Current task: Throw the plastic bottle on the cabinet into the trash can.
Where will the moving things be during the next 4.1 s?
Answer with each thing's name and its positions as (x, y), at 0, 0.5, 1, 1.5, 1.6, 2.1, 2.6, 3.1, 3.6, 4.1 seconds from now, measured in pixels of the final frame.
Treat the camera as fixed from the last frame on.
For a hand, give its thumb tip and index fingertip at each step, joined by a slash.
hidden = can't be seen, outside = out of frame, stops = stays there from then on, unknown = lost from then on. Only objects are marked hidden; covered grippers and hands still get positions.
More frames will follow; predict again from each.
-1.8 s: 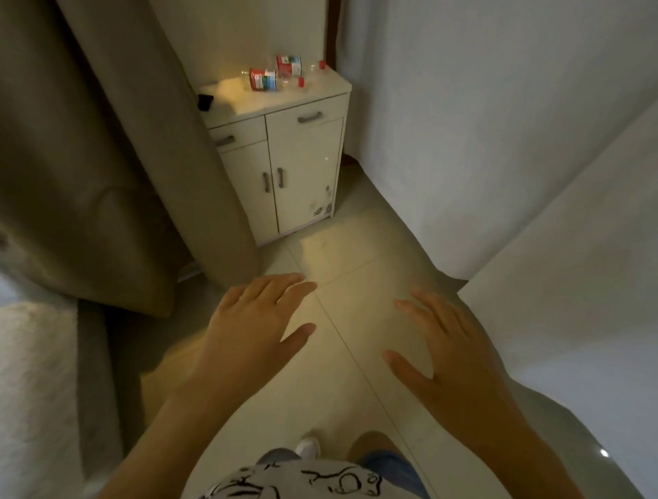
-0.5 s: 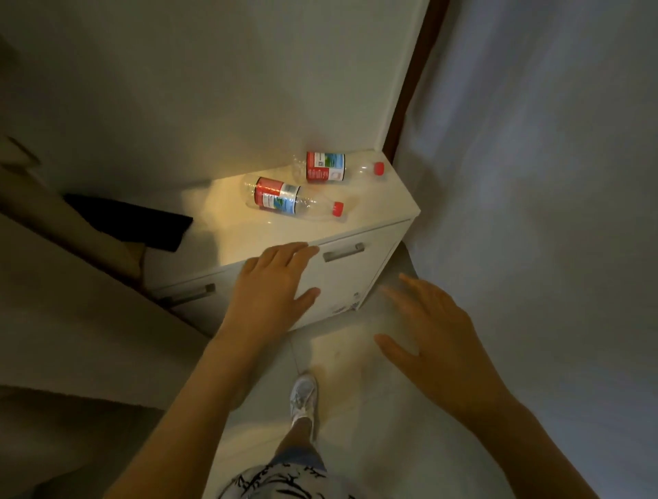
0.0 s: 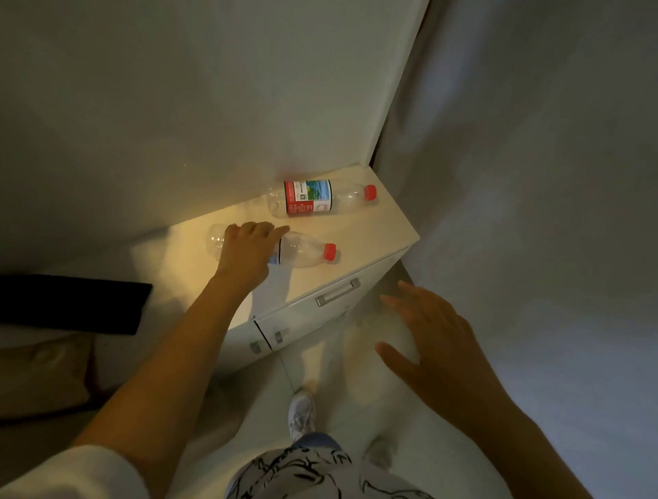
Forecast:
clear plastic bottle with red cap: (271, 247) (250, 250) (250, 236) (251, 255) (244, 264) (194, 319) (76, 497) outside hidden hidden
clear plastic bottle with red cap: (321, 197) (321, 197) (321, 189) (328, 229) (324, 240) (298, 253) (230, 318) (300, 498) outside hidden
left hand: (266, 264)/(281, 227) (265, 254)/(235, 234) (266, 236)/(226, 222) (272, 255)/(229, 247) (266, 263)/(222, 253) (215, 324)/(168, 301) outside/(11, 484) outside unknown
right hand: (377, 344)/(382, 299) (334, 238)/(337, 218) (310, 197)/(320, 174) (309, 225)/(318, 197) (305, 236)/(317, 200) (280, 257)/(289, 203) (231, 361)/(194, 246) outside/(231, 470) unknown

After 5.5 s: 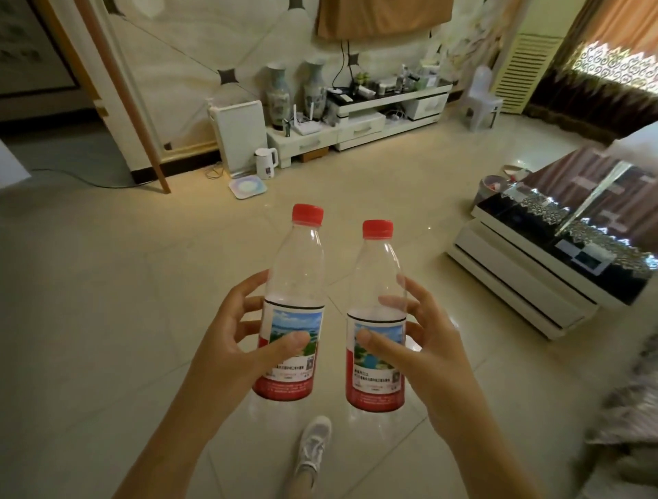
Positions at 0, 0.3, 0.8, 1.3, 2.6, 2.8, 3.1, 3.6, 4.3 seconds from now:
clear plastic bottle with red cap: (293, 319) (342, 195) (390, 117) (399, 76) (415, 39) (417, 38) (424, 33) (468, 42) (525, 76)
clear plastic bottle with red cap: (376, 329) (405, 205) (431, 127) (427, 81) (435, 48) (439, 47) (445, 44) (482, 53) (531, 84)
left hand: (300, 346)/(268, 273) (346, 205)/(326, 172) (392, 120)/(379, 102) (402, 76)/(388, 66) (416, 40)/(412, 35) (418, 38)/(415, 35) (424, 32)/(423, 31) (468, 41)/(469, 41) (524, 72)/(528, 78)
right hand: (366, 341)/(395, 272) (398, 206)/(422, 173) (428, 121)/(444, 112) (424, 78)/(435, 69) (431, 47)/(443, 41) (435, 46)/(447, 40) (442, 44)/(455, 39) (479, 50)/(493, 52) (530, 82)/(542, 85)

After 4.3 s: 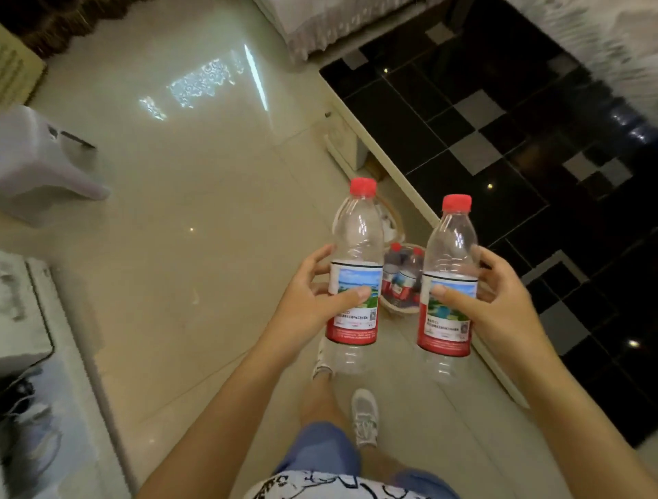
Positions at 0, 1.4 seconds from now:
clear plastic bottle with red cap: (356, 276) (401, 267)
clear plastic bottle with red cap: (448, 289) (420, 278)
left hand: (369, 295)/(338, 244) (392, 275)/(396, 267)
right hand: (436, 289)/(470, 248) (416, 283)/(429, 272)

